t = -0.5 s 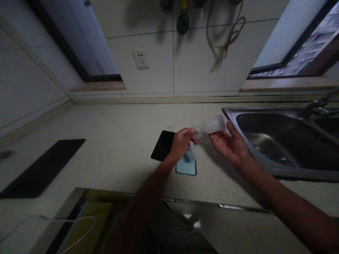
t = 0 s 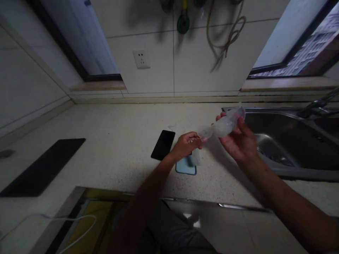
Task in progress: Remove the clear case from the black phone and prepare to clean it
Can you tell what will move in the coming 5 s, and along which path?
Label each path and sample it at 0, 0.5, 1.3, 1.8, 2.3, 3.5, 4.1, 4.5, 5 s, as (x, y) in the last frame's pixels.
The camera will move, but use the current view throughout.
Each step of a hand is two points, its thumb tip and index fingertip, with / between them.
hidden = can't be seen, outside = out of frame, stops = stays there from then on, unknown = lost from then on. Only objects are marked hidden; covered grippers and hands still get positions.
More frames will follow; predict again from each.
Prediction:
clear bottle with pink label: (227, 123) (227, 124) (226, 124) (226, 124) (227, 124) (219, 134) (222, 135) (221, 134) (223, 129)
white tissue wipe: (196, 155) (198, 149) (196, 138) (196, 138) (195, 136) (197, 150) (199, 151) (199, 150) (193, 146)
left hand: (206, 139)/(203, 142) (204, 143)/(201, 135) (198, 145)/(199, 130) (199, 136)/(199, 131) (194, 133)/(196, 130) (198, 136)/(199, 138) (199, 140)/(203, 139) (196, 137)/(202, 137) (192, 133)/(195, 133)
right hand: (238, 117)/(235, 114) (234, 119)/(233, 116) (228, 123)/(232, 115) (228, 124)/(232, 115) (226, 126)/(232, 116) (210, 143)/(214, 128) (211, 144)/(216, 130) (210, 142)/(214, 128) (221, 132)/(220, 123)

